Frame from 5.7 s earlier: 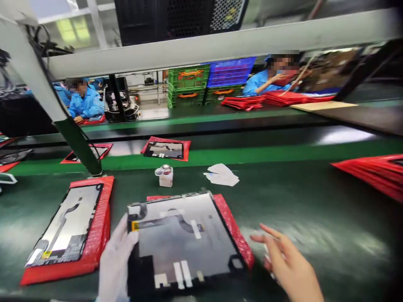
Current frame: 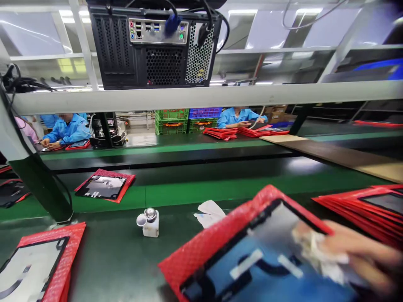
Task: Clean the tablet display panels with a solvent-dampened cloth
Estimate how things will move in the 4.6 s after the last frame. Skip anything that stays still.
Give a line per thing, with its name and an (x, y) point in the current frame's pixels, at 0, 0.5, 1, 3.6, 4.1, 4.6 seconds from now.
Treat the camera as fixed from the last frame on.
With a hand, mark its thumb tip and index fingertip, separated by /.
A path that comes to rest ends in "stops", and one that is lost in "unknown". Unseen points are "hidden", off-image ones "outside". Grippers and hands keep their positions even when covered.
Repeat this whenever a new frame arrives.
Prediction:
white wiping cloth: (211, 205) (200, 181) hidden outside (172, 284) (182, 287)
tablet display panel: (184, 222) (179, 178) (134, 206) stops
red bubble-wrap pouch: (184, 220) (179, 182) (132, 208) stops
tablet display panel: (28, 273) (28, 273) (28, 273) outside outside outside

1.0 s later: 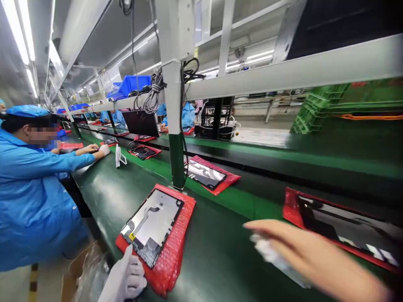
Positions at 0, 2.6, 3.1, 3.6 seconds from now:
tablet display panel: (152, 225) outside outside outside
left hand: (135, 243)/(133, 264) outside outside outside

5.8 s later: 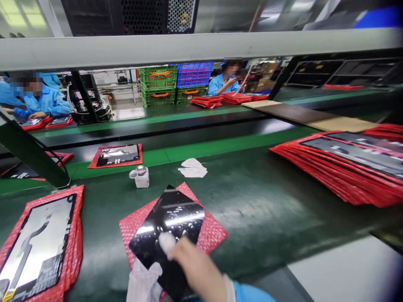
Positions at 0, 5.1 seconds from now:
white wiping cloth: (167, 243) (153, 241)
tablet display panel: (167, 237) (136, 154)
tablet display panel: (37, 247) (179, 253)
left hand: (154, 259)/(157, 259) (148, 274)/(152, 264)
right hand: (177, 248)/(172, 250) (163, 235)/(160, 237)

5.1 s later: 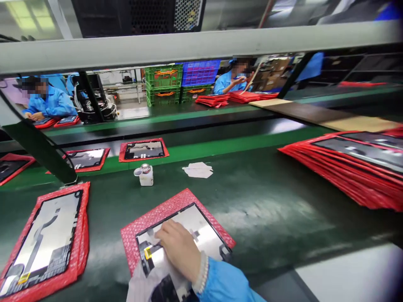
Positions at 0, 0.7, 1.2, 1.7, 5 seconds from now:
white wiping cloth: (157, 237) (239, 194) (176, 227) (151, 267) (87, 182)
tablet display panel: (183, 250) (184, 235) (179, 251) hidden (156, 149)
left hand: (153, 269)/(156, 260) (154, 261)/(153, 251) (158, 263)/(159, 248) unknown
right hand: (167, 232)/(165, 233) (233, 198)/(229, 195) (184, 237)/(177, 234) (164, 255)/(155, 252) (100, 179)/(96, 181)

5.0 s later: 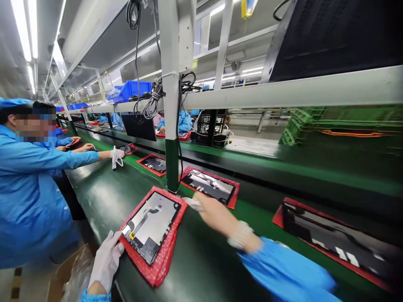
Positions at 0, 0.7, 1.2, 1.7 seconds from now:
white wiping cloth: (192, 203) (178, 203) outside hidden
tablet display panel: (151, 225) (146, 231) (201, 297) outside
red bubble-wrap pouch: (153, 230) (144, 238) outside outside
right hand: (206, 211)/(200, 209) (171, 204)/(171, 203) unknown

